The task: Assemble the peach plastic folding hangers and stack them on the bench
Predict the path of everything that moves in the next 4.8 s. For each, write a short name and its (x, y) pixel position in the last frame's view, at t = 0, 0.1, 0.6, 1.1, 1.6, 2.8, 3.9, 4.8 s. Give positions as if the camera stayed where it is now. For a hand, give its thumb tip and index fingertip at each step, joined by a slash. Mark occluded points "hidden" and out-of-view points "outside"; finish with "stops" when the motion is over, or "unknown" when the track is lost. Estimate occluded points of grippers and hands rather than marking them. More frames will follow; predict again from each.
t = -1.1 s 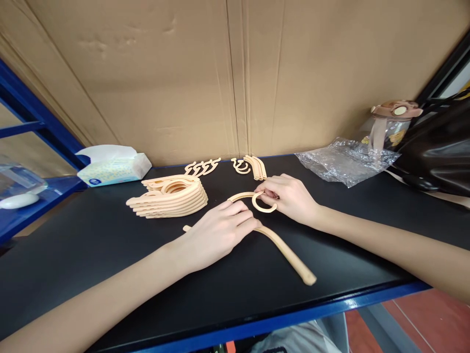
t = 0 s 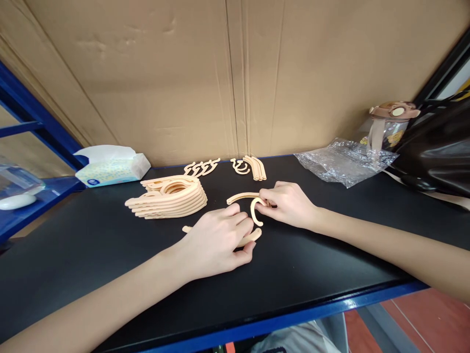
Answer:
peach plastic hanger hook: (253, 208) (258, 211) (267, 206) (257, 207) (261, 187) (258, 192) (254, 193) (259, 187)
peach curved inner hanger arm: (247, 239) (247, 236) (248, 230) (242, 221) (239, 218) (246, 219) (253, 219) (237, 212)
left hand: (251, 238)/(239, 243) (248, 236)/(240, 243) (242, 231)/(239, 236) (236, 222)/(232, 225) (237, 220)/(228, 225) (245, 221)/(236, 220) (253, 227)/(240, 225) (244, 213)/(238, 213)
right hand: (255, 203)/(269, 208) (254, 205)/(269, 207) (253, 211)/(256, 206) (255, 205)/(254, 204) (257, 194)/(255, 192) (257, 196)/(247, 189) (250, 205)/(257, 203) (251, 204)/(250, 211)

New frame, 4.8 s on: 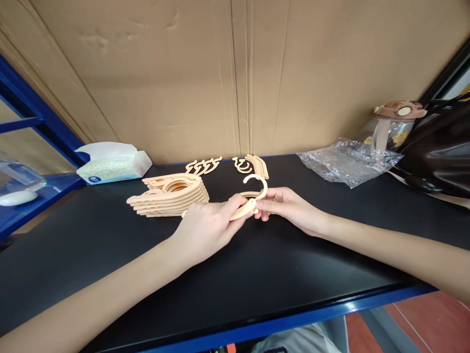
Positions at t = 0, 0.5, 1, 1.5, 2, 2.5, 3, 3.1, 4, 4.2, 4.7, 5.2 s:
peach curved inner hanger arm: (241, 211) (244, 208) (246, 211) (250, 217) (246, 216) (245, 217) (244, 216) (245, 217) (238, 208) (237, 212) (245, 214) (243, 213)
left hand: (248, 213)/(242, 212) (246, 213)/(240, 214) (252, 219)/(244, 214) (253, 222)/(246, 217) (252, 221)/(253, 203) (248, 220)/(252, 207) (246, 219)/(251, 205) (247, 219)/(251, 206) (246, 212)/(250, 197) (246, 215)/(242, 213) (249, 220)/(241, 225) (246, 219)/(238, 223)
right hand: (256, 203)/(253, 211) (264, 191)/(265, 194) (262, 197)/(260, 200) (259, 201)/(258, 202) (260, 199)/(261, 202) (261, 196)/(263, 204) (260, 198)/(261, 205) (260, 198)/(260, 205) (262, 200)/(257, 204) (263, 195)/(259, 200) (262, 199)/(261, 204) (262, 199)/(265, 195)

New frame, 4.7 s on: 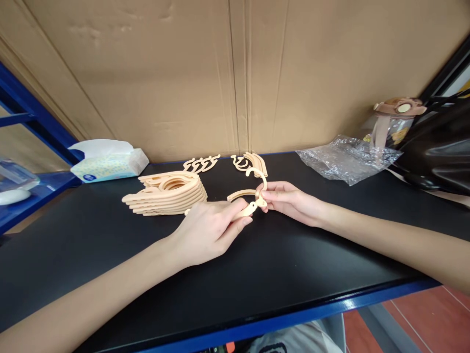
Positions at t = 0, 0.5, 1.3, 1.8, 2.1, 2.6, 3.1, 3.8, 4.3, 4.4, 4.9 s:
peach curved inner hanger arm: (244, 212) (241, 211) (244, 216) (247, 220) (249, 219) (250, 221) (249, 221) (249, 222) (248, 224) (244, 226) (238, 238)
left hand: (248, 218)/(240, 223) (245, 217)/(236, 222) (245, 221)/(238, 224) (246, 224)/(239, 226) (246, 224)/(238, 226) (247, 226)/(237, 229) (246, 226)/(238, 229) (246, 226)/(238, 231) (244, 227)/(239, 232) (246, 229)/(240, 236) (258, 216)/(259, 220)
right hand: (261, 197)/(259, 201) (261, 196)/(264, 193) (257, 203)/(259, 199) (258, 206)/(264, 201) (259, 206)/(267, 201) (258, 209)/(268, 201) (258, 209)/(268, 203) (258, 211)/(266, 206) (259, 210)/(267, 204) (259, 211)/(266, 203) (262, 194)/(256, 199)

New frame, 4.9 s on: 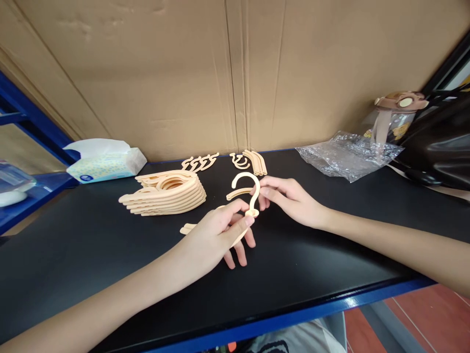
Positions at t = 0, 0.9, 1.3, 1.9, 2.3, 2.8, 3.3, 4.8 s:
peach plastic hanger hook: (256, 182) (237, 170) (236, 177) (228, 173) (232, 173) (240, 177) (245, 177) (250, 181)
peach curved inner hanger arm: (236, 238) (209, 249) (211, 251) (213, 240) (221, 227) (217, 236) (217, 234) (228, 228)
peach curved inner hanger arm: (242, 190) (254, 198) (253, 193) (253, 194) (257, 188) (259, 206) (258, 205) (261, 215)
left hand: (257, 216)/(258, 219) (247, 196)/(251, 194) (252, 204)/(251, 206) (239, 196)/(244, 192) (240, 193)/(245, 195) (245, 197)/(251, 199) (247, 200)/(255, 202) (250, 207)/(251, 222)
right hand: (260, 192)/(254, 198) (260, 195)/(259, 198) (261, 191)/(256, 194) (269, 198)/(252, 195) (260, 194)/(265, 202) (254, 210)/(264, 212) (253, 212)/(261, 206) (253, 219)/(268, 218)

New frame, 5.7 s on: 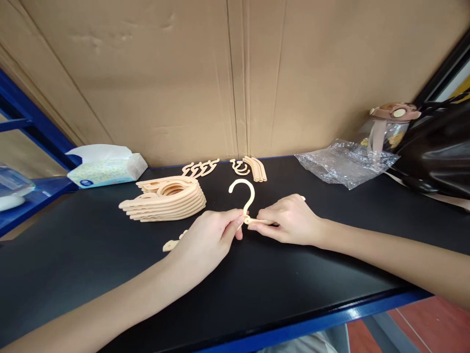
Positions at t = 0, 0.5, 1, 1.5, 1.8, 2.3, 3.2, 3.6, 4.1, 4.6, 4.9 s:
peach plastic hanger hook: (250, 188) (251, 191) (252, 193) (254, 194) (254, 194) (255, 197) (241, 211) (247, 197) (252, 199) (260, 202) (261, 207)
peach curved inner hanger arm: (173, 244) (174, 245) (174, 242) (171, 248) (170, 246) (170, 241) (245, 247) (249, 243) (254, 238) (263, 229) (266, 226)
peach curved inner hanger arm: (263, 222) (264, 223) (264, 223) (264, 219) (263, 219) (261, 202) (241, 207) (248, 190) (250, 191) (256, 195) (255, 200)
left hand: (242, 219)/(239, 241) (245, 220)/(239, 243) (244, 222)/(237, 243) (248, 223)/(237, 240) (247, 221)/(234, 239) (247, 224)/(232, 239) (262, 250)/(251, 248) (257, 248)/(252, 245) (252, 243)/(249, 241) (242, 232)/(249, 232) (245, 224)/(248, 225)
right hand: (253, 225)/(271, 227) (252, 226)/(272, 228) (252, 226)/(274, 227) (250, 232)/(268, 221) (250, 227)/(265, 215) (250, 224)/(272, 220) (255, 223)/(254, 221) (257, 203)/(262, 207) (267, 199)/(263, 199) (269, 199)/(270, 200) (268, 202)/(272, 203)

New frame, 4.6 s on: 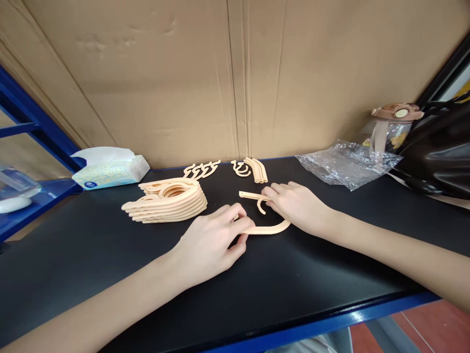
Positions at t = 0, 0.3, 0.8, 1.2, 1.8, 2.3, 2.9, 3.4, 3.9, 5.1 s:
peach plastic hanger hook: (260, 204) (261, 208) (264, 214) (267, 214) hidden hidden (269, 199) (268, 195) (268, 190) (271, 197)
peach curved inner hanger arm: (263, 230) (266, 228) (266, 230) (268, 229) (257, 229) (256, 230) (256, 224) (257, 225) (258, 225) (262, 228)
peach curved inner hanger arm: (256, 196) (255, 201) (256, 208) (259, 209) (259, 208) (261, 204) (271, 193) (271, 187) (271, 183) (275, 192)
peach notched outer hanger arm: (222, 222) (222, 222) (222, 222) (222, 222) (226, 222) (233, 227) (220, 253) (226, 261) (228, 250) (230, 237)
left hand: (242, 233)/(249, 234) (245, 226)/(249, 227) (243, 226)/(251, 228) (240, 211)/(247, 214) (232, 220)/(232, 220) (235, 228)/(239, 228) (233, 230)/(233, 226) (238, 233)/(223, 235) (231, 247)/(224, 249) (242, 233)/(229, 237)
right hand: (269, 201)/(271, 201) (268, 203)/(272, 205) (279, 207)/(274, 211) (283, 202)/(275, 206) (263, 235)/(264, 229) (263, 230)/(265, 231) (265, 226)/(267, 227) (264, 227)/(266, 227) (266, 226)/(268, 230) (267, 230)/(265, 230)

